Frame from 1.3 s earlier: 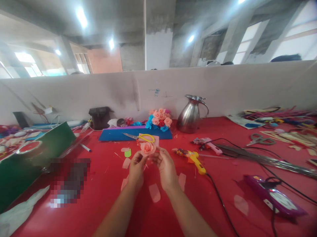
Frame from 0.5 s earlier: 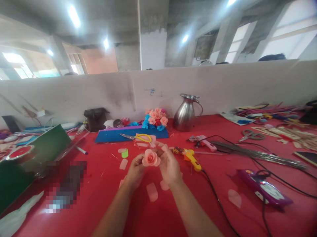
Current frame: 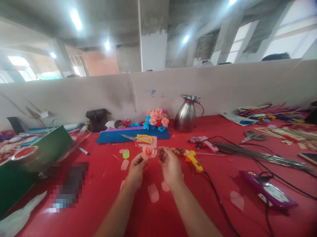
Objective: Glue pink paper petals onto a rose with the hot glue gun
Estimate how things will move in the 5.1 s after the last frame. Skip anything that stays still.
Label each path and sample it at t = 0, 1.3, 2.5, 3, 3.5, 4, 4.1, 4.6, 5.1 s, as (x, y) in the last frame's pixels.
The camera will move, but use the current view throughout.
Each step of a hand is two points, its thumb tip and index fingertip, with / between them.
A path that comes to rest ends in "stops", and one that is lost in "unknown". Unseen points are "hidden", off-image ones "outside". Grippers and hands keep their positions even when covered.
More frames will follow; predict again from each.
pink paper rose: (148, 152) (142, 147) (151, 151) (150, 150) (151, 152) (152, 152) (152, 152) (149, 151) (149, 154)
yellow hot glue gun: (191, 157) (191, 157) (191, 157) (191, 157) (191, 157) (191, 157) (191, 157) (191, 157) (184, 153)
pink paper petal: hidden (175, 183) (167, 183) (165, 183) (164, 181) (163, 181) (163, 183) (158, 172) (153, 166)
pink paper petal: (165, 186) (165, 186) (165, 186) (165, 186) (165, 186) (165, 187) (164, 196) (168, 198) (168, 198)
left hand: (149, 158)/(147, 159) (143, 156)/(141, 157) (149, 157)/(147, 159) (148, 158)/(146, 159) (151, 161)/(147, 160) (153, 164)/(150, 163) stops
right hand: (165, 149)/(161, 149) (181, 178)/(179, 180) (173, 182)/(170, 185) (172, 186)/(169, 190) (173, 179)/(172, 184) (173, 182)/(172, 186) (172, 191)/(171, 196) (165, 171)/(163, 173) (177, 157)/(178, 156)

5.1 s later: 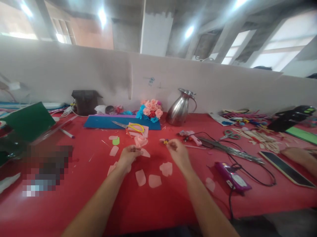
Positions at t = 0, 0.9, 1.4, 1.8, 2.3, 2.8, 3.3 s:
yellow hot glue gun: (172, 144) (170, 153) (162, 157) (160, 157) (160, 157) (161, 156) (161, 154)
left hand: (144, 151)/(140, 150) (139, 157)/(137, 151) stops
right hand: (168, 146)/(168, 145) (169, 156)/(170, 156) (160, 161)/(160, 160) (158, 162)/(157, 159) (158, 162)/(161, 164) (158, 161)/(159, 160) (158, 158)/(161, 159)

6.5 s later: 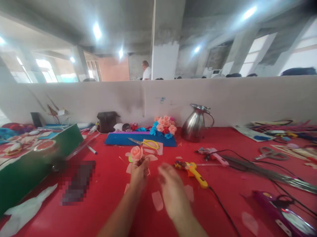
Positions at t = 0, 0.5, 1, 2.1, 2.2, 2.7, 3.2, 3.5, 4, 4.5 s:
pink paper rose: (137, 153) (138, 152) (143, 152) (146, 150) (147, 150) (149, 152) (149, 152) (150, 152) (150, 154) (153, 156)
pink paper petal: (152, 157) (155, 157) (155, 168) (154, 163) (153, 164) (153, 163) (153, 162) (152, 162) (153, 163) hidden
left hand: (149, 158)/(145, 157) (149, 161)/(145, 157) (147, 161)/(150, 158) (149, 158)/(151, 159) (150, 158)/(152, 159) (152, 161)/(153, 156) (152, 161)/(154, 158) (152, 161)/(154, 157) (152, 161)/(154, 156) (152, 162)/(154, 160)

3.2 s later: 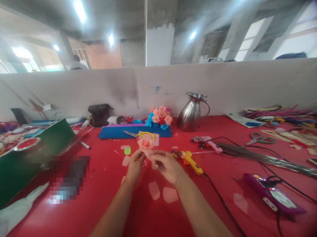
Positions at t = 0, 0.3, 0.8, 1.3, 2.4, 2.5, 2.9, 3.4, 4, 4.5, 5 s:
pink paper rose: (146, 144) (146, 144) (146, 146) (149, 148) (151, 150) (152, 151) (153, 153) (159, 149) (158, 147) (149, 150) (152, 156)
left hand: (148, 153)/(150, 149) (149, 153)/(151, 148) (148, 153)/(151, 148) (149, 153)/(151, 152) (149, 158)/(153, 161) (150, 159)/(153, 161) (150, 161)/(155, 161) (152, 155)/(153, 149) (156, 158)/(156, 150) (154, 156)/(152, 156) (155, 161)/(155, 155)
right hand: (150, 156)/(151, 155) (150, 156)/(150, 155) (151, 154)/(151, 154) (155, 149)/(155, 152) (153, 157)/(153, 153) (153, 157)/(152, 154) (154, 158)/(152, 158) (154, 156)/(152, 154) (155, 157)/(154, 154) (156, 160)/(152, 157) (165, 152)/(160, 156)

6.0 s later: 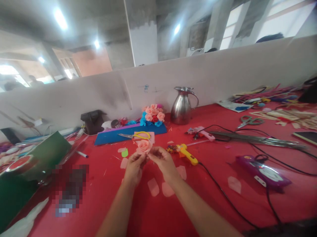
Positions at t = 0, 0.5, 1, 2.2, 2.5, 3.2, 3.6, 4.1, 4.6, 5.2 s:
pink paper rose: (144, 147) (146, 149) (145, 150) (139, 143) (138, 143) (146, 149) (149, 148) (145, 146) stops
yellow hot glue gun: (184, 151) (184, 151) (184, 151) (181, 148) (182, 149) (182, 149) (182, 149) (184, 142) (175, 155) (163, 157)
right hand: (149, 154)/(150, 152) (149, 154)/(151, 153) (149, 155)/(151, 153) (179, 148)/(178, 147) (184, 153)/(185, 151) (184, 152)/(185, 151) (184, 152)/(185, 153) (184, 145)/(184, 148) (166, 162)/(170, 156) (158, 163)/(159, 153)

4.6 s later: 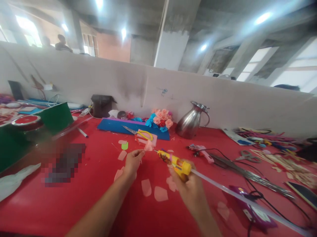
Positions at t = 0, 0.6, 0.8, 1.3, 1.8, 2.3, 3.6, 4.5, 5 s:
yellow hot glue gun: (178, 165) (163, 162) (162, 162) (162, 161) (161, 162) (162, 161) (161, 158) stops
right hand: (172, 168)/(175, 164) (161, 166)/(163, 158) (160, 166)/(162, 157) (159, 165)/(162, 156) (159, 166)/(162, 158) (159, 165)/(162, 157) (159, 162)/(163, 154) stops

